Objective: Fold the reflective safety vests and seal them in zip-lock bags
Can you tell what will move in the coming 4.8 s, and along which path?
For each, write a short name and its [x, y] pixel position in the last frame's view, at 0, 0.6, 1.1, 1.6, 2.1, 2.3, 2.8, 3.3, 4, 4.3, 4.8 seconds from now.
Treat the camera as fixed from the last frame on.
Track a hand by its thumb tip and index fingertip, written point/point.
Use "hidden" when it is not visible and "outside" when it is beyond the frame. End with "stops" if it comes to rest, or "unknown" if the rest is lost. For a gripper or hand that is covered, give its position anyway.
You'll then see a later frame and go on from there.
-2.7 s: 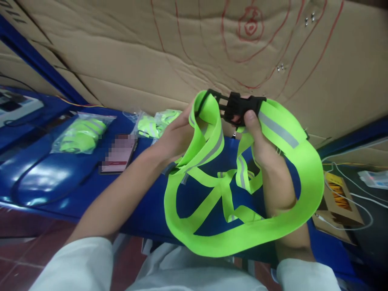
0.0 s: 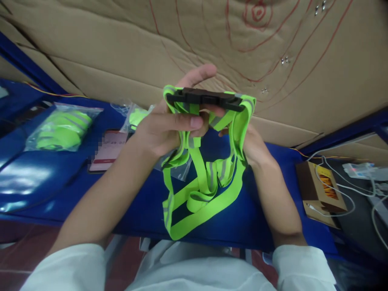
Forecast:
neon green reflective strap vest: [207, 158] [206, 148] [205, 138] [209, 151] [207, 153] [205, 152] [205, 153] [205, 149] [204, 154] [207, 160] [201, 157]
right hand: [223, 118]/[216, 118] [216, 132]/[211, 127] [239, 125]/[211, 110] [237, 108]/[224, 105] [229, 115]/[223, 106] [233, 116]/[233, 98] [246, 105]/[222, 107] [235, 126]/[241, 86] [226, 116]/[213, 105] [234, 111]/[216, 104] [228, 116]/[215, 106]

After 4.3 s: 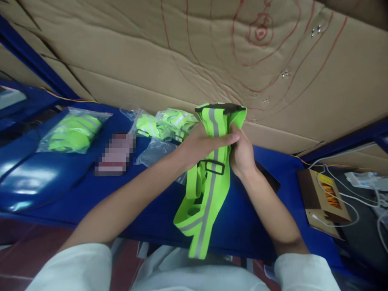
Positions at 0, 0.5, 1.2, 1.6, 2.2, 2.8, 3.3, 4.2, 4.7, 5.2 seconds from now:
neon green reflective strap vest: [211, 166] [205, 162] [210, 187] [208, 193] [207, 187] [204, 175] [209, 169] [218, 161] [231, 155] [215, 148]
left hand: [247, 139]/[240, 122] [230, 124]/[229, 116] [238, 137]/[240, 142] [242, 178]/[244, 161] [240, 150]/[245, 154] [230, 148]/[234, 145] [238, 150]/[237, 145] [232, 146]/[231, 137] [239, 163]/[245, 156] [233, 134]/[233, 141]
right hand: [237, 120]/[219, 112] [232, 125]/[220, 115] [236, 127]/[229, 121] [231, 149]/[221, 140] [233, 133]/[230, 125] [235, 139]/[232, 112] [232, 126]/[235, 117] [226, 140]/[222, 122] [241, 121]/[239, 112] [233, 133]/[219, 117]

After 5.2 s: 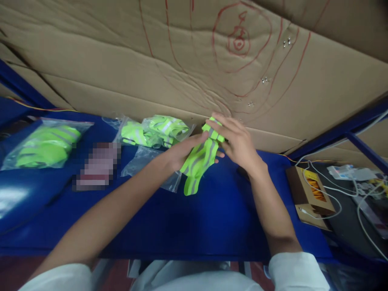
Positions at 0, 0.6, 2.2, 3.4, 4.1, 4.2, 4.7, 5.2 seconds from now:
neon green reflective strap vest: [204, 152] [211, 153] [216, 146] [228, 136] [213, 206] [214, 204] [208, 214] [209, 217]
clear zip-lock bag: [150, 164] [150, 164] [150, 164] [150, 164] [187, 174] [186, 172] [183, 173] [182, 177]
left hand: [219, 138]/[221, 144] [226, 155]/[223, 142] [220, 140]/[220, 136] [214, 146]/[214, 131] [205, 182]/[200, 188] [202, 182]/[196, 188] [199, 180]/[193, 185] [199, 201]/[199, 190]
right hand: [221, 137]/[205, 121] [217, 144]/[215, 120] [228, 131]/[217, 119] [224, 147]/[234, 123] [219, 214]/[210, 185] [219, 215]/[210, 186] [214, 223]/[205, 193] [212, 221]/[202, 193]

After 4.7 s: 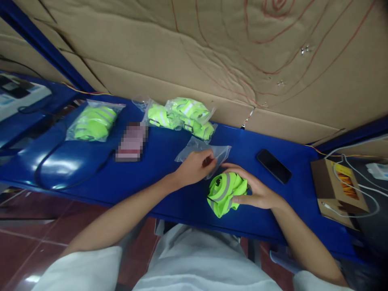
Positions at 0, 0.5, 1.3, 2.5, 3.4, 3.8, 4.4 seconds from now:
neon green reflective strap vest: [226, 192] [225, 196] [221, 193] [240, 160] [233, 172] [234, 185] [230, 182]
clear zip-lock bag: [203, 154] [203, 156] [197, 157] [198, 166] [193, 172] [199, 178] [193, 180]
left hand: [217, 161]/[211, 166] [218, 181]/[217, 171] [215, 185]/[228, 158] [222, 180]/[227, 148] [220, 186]/[226, 152] [224, 206]/[232, 157] [223, 204]/[236, 163]
right hand: [232, 201]/[224, 174] [229, 199]/[219, 175] [231, 191]/[218, 172] [247, 159]/[247, 154] [234, 177]/[237, 156] [236, 189]/[231, 174] [232, 181]/[228, 168]

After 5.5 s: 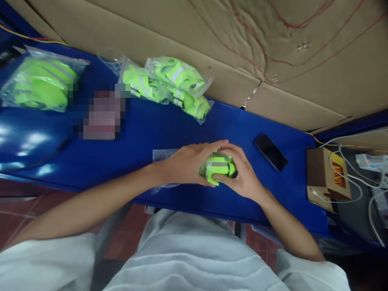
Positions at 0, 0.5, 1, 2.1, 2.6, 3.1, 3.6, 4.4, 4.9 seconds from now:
neon green reflective strap vest: [219, 167] [218, 163] [218, 162] [218, 170] [218, 176] [213, 179] [223, 176] [219, 153] [218, 161]
clear zip-lock bag: [179, 169] [177, 168] [178, 167] [179, 183] [179, 183] [180, 198] [187, 173] [204, 152] [208, 162]
left hand: [214, 184]/[227, 141] [215, 184]/[227, 138] [211, 179]/[218, 137] [222, 191]/[215, 167] [218, 198]/[225, 153] [221, 186]/[223, 143] [219, 181]/[228, 164] [208, 163]/[223, 133] [213, 166]/[219, 143]
right hand: [216, 176]/[219, 151] [212, 175]/[215, 149] [212, 176]/[222, 149] [218, 165]/[220, 159] [223, 167]/[219, 167] [224, 161]/[217, 158] [221, 186]/[214, 197] [222, 162]/[233, 140] [225, 165]/[226, 141]

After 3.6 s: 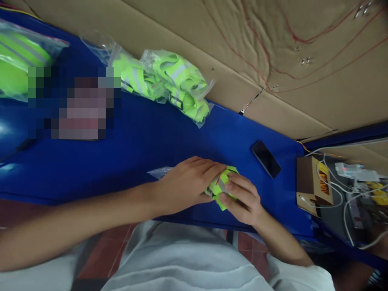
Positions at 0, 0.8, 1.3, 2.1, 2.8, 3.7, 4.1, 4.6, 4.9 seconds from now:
neon green reflective strap vest: [223, 186] [219, 161] [218, 168] [221, 173] [223, 174] [213, 166] [213, 164] [220, 171] [217, 166]
clear zip-lock bag: [185, 182] [203, 158] [206, 168] [207, 170] [181, 162] [192, 164] [187, 159] [190, 163] [195, 152]
left hand: [219, 191]/[229, 173] [207, 170]/[226, 140] [212, 173]/[220, 150] [222, 173]/[223, 166] [223, 175]/[225, 171] [202, 182]/[219, 147] [204, 174]/[223, 146] [215, 178]/[236, 152] [212, 169]/[224, 148]
right hand: [221, 196]/[215, 209] [223, 170]/[234, 148] [225, 173]/[228, 149] [230, 177]/[227, 168] [225, 177]/[225, 170] [225, 163]/[221, 156] [219, 174]/[218, 155] [225, 172]/[221, 158] [227, 178]/[223, 160]

